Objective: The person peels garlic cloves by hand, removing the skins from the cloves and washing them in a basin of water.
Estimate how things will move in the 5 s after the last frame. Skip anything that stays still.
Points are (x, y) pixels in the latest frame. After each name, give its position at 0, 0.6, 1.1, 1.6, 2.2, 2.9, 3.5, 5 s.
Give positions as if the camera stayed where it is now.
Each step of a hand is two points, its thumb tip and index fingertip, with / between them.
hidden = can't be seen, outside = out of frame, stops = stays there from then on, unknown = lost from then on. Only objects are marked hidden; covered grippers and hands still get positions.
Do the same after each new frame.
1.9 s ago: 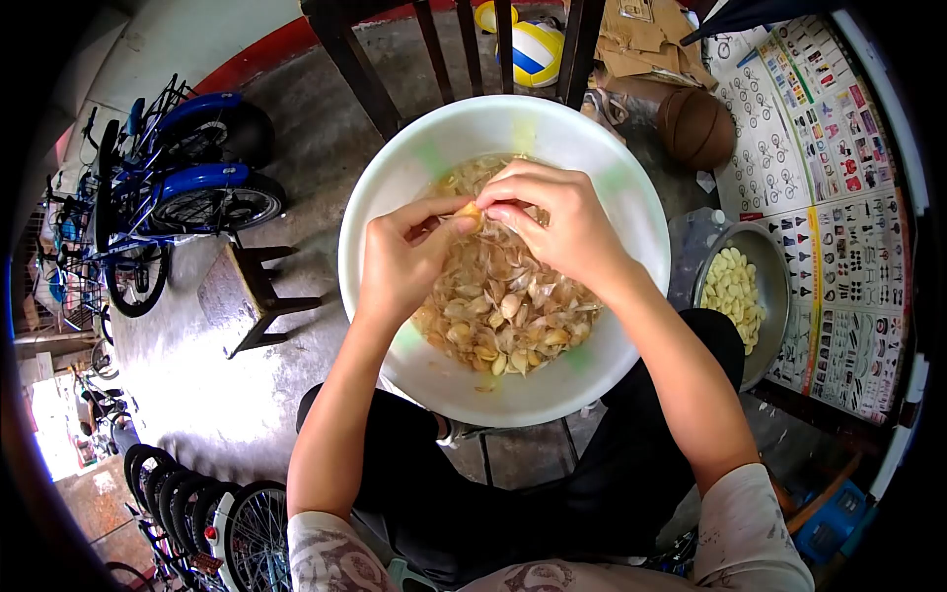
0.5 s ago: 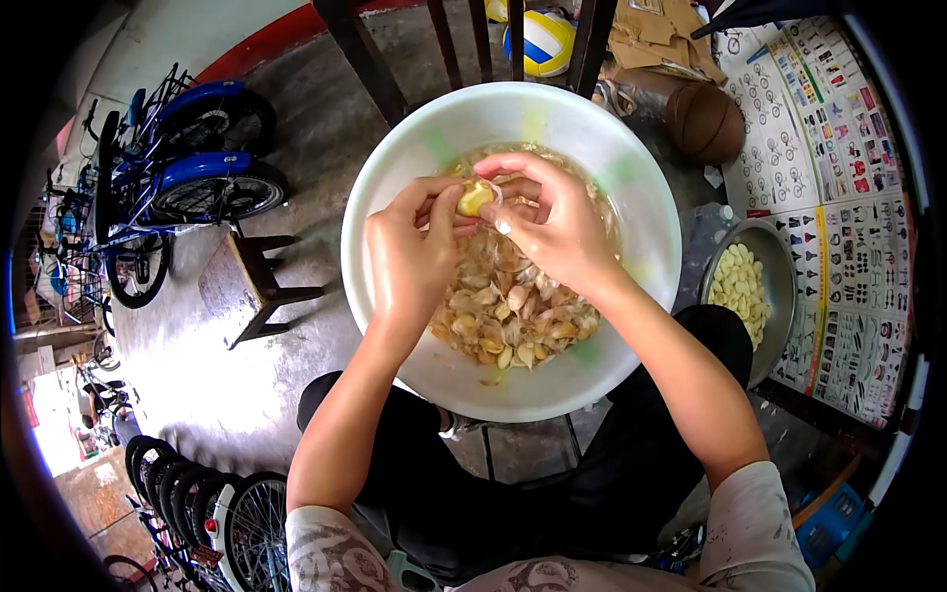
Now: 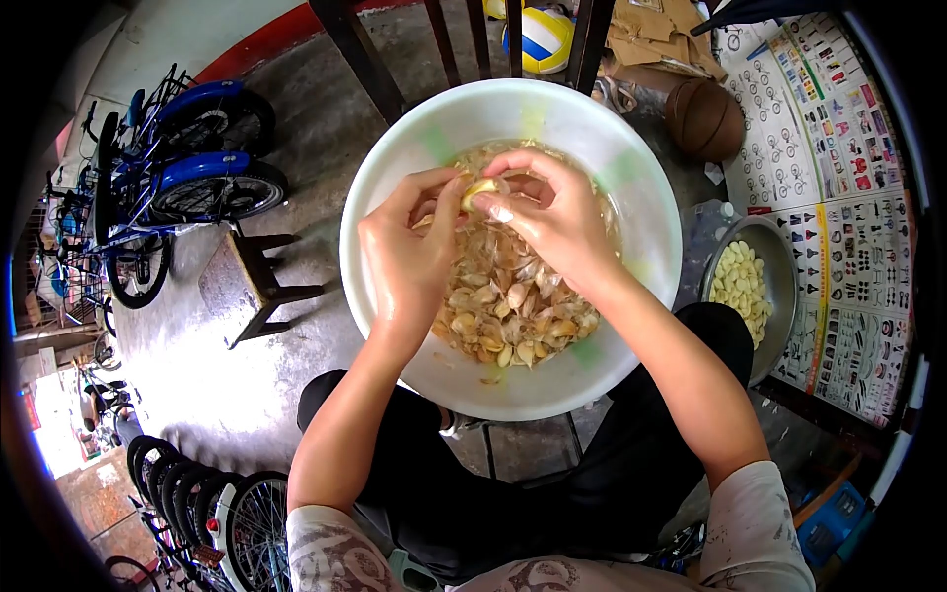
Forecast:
large yellowish garlic clove: (478, 192) (482, 190) (486, 181) (485, 175) (503, 178) (475, 185) (488, 179) (488, 186)
left hand: (453, 185)/(451, 180) (450, 181)/(448, 171) (462, 198)/(460, 186) (455, 191)/(460, 180) (412, 167)/(419, 158) (449, 190)/(455, 172) (459, 181)/(463, 176) (481, 197)/(490, 168)
right hand: (478, 205)/(483, 176) (486, 204)/(483, 165) (498, 179)/(487, 175) (499, 182)/(483, 182) (528, 158)/(502, 192) (495, 175)/(474, 189) (509, 174)/(485, 176) (507, 184)/(490, 172)

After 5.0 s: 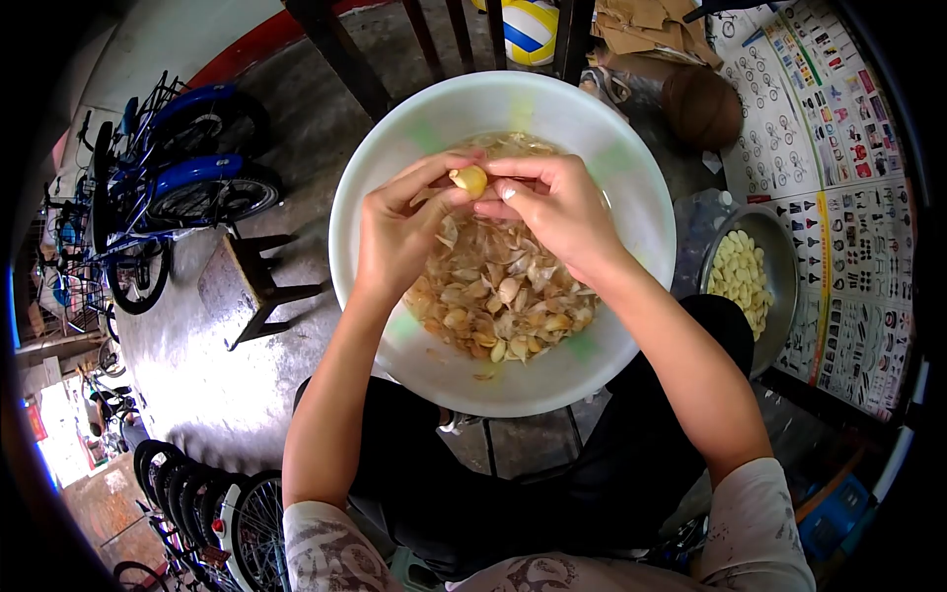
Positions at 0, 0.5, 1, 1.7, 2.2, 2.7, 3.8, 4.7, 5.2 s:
large yellowish garlic clove: (471, 181) (466, 179) (473, 199) (473, 222) (454, 224) (437, 226) (401, 186) (426, 173) (436, 179)
left hand: (464, 193)/(472, 162) (472, 188)/(469, 160) (475, 206)/(485, 181) (474, 237)/(473, 217) (454, 238)/(458, 225) (429, 244)/(452, 212) (413, 185)/(406, 175) (422, 170)/(425, 156) (432, 176)/(435, 162)
right hand: (490, 178)/(473, 166) (485, 174)/(482, 154) (504, 202)/(486, 190) (498, 220)/(487, 207) (482, 222)/(474, 216) (532, 187)/(530, 193) (535, 188)/(505, 174) (524, 190)/(514, 192) (544, 179)/(537, 181)

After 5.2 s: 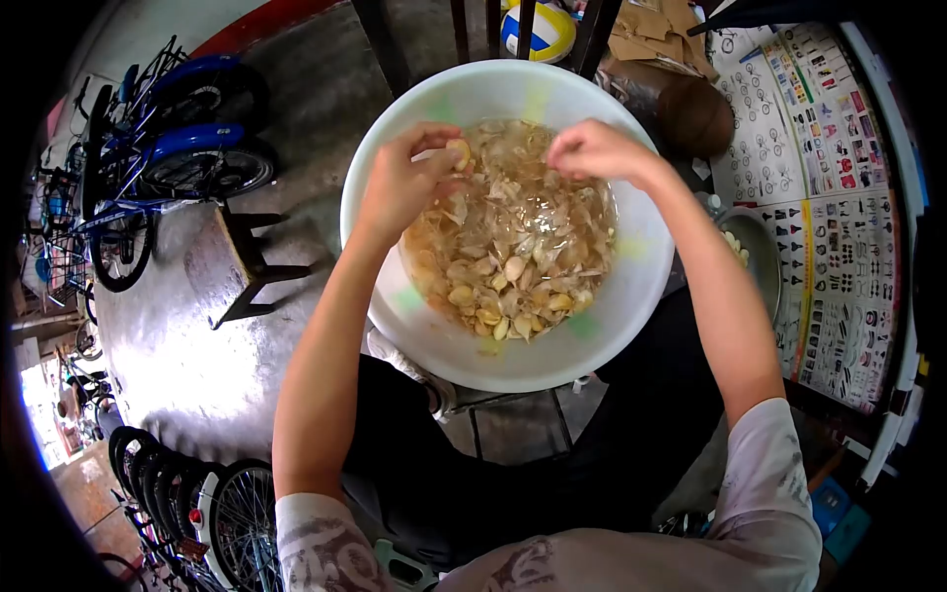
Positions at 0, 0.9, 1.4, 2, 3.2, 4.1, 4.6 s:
large yellowish garlic clove: (459, 152) (632, 144) hidden hidden hidden hidden hidden
left hand: (457, 148)/(458, 137) (469, 173)/(470, 150) (516, 284)/(514, 263) (489, 221)/(488, 203) (469, 236)/(480, 190) (462, 208)/(471, 187) (460, 217)/(474, 185)
right hand: (555, 164)/(548, 166) (627, 157)/(606, 133) (765, 275)/(770, 255) (500, 203)/(493, 193) (500, 205)/(499, 193) (492, 199)/(487, 193) (497, 202)/(486, 191)

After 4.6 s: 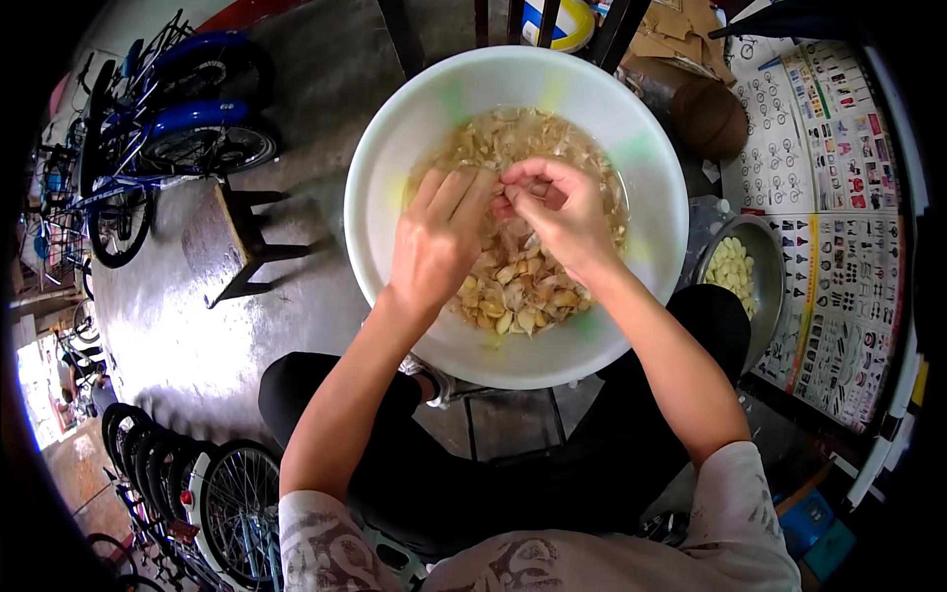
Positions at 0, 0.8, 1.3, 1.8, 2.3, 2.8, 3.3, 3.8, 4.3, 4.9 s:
small pale garlic clove: (499, 189) (496, 182) (485, 171) (488, 174) (483, 182) (473, 165) (475, 167) (470, 167) (482, 173) (490, 185)
left hand: (471, 207)/(488, 175) (461, 195)/(489, 165) (462, 184)/(482, 157) (470, 180)/(481, 160) (479, 180)/(492, 180) (469, 171)/(477, 167) (472, 168)/(478, 153) (462, 164)/(479, 151) (472, 169)/(484, 168) (486, 178)/(498, 183)
right hand: (510, 194)/(500, 181) (508, 192)/(505, 178) (517, 189)/(505, 173) (512, 169)/(505, 157) (519, 159)/(511, 168) (496, 189)/(491, 152) (522, 155)/(519, 155) (503, 188)/(498, 169) (498, 183)/(504, 165) (511, 196)/(511, 193)

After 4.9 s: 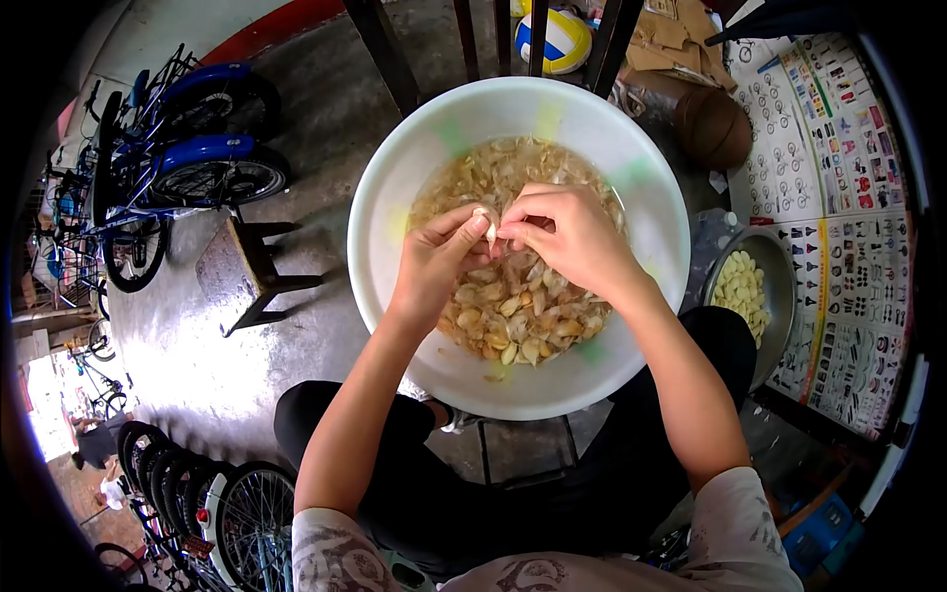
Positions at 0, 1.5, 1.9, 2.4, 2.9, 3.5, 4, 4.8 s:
left hand: (481, 216)/(494, 219) (498, 242)/(489, 205) (494, 235)/(485, 203) (475, 222)/(477, 214) (473, 215)/(472, 195) (457, 201)/(474, 209) (478, 213)/(493, 199) (493, 239)/(494, 212)
right hand: (505, 234)/(506, 231) (531, 207)/(524, 202) (530, 206)/(521, 198) (502, 221)/(492, 203) (501, 208)/(491, 197) (492, 225)/(491, 214) (490, 225)/(489, 204) (504, 211)/(513, 207)

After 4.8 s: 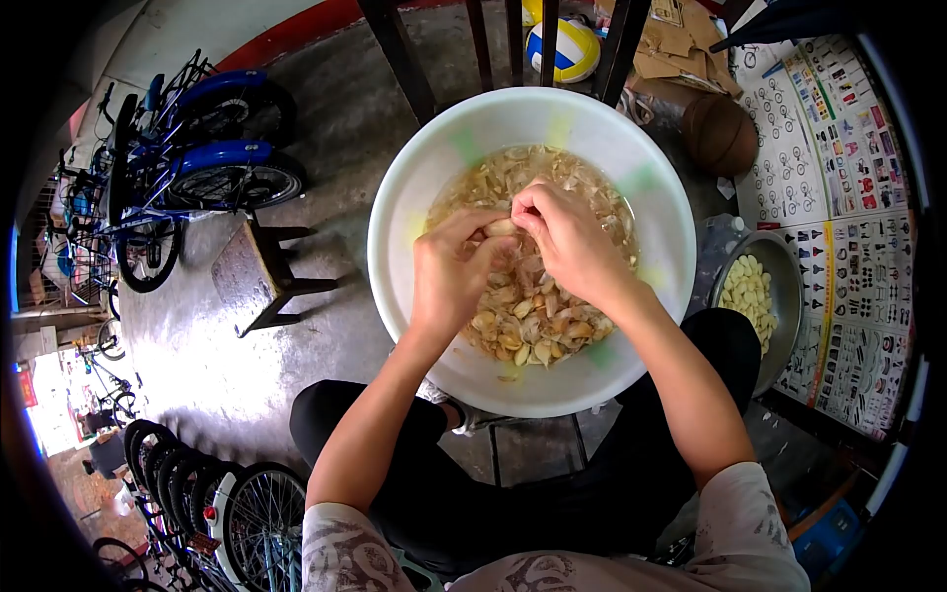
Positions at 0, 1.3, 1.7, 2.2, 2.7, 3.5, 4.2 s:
small pale garlic clove: (500, 228) (474, 216) (491, 220) (467, 207) (480, 221) (505, 228) (484, 218)
left hand: (508, 242)/(508, 217) (464, 212)/(483, 207) (476, 224)/(490, 212) (460, 217)/(459, 197) (477, 222)/(477, 200) (485, 235)/(498, 221) (482, 218)/(486, 202)
right hand: (518, 215)/(526, 211) (528, 224)/(505, 210) (501, 231)/(497, 210) (522, 211)/(518, 207) (532, 209)/(515, 195) (519, 234)/(509, 217) (516, 222)/(512, 202)

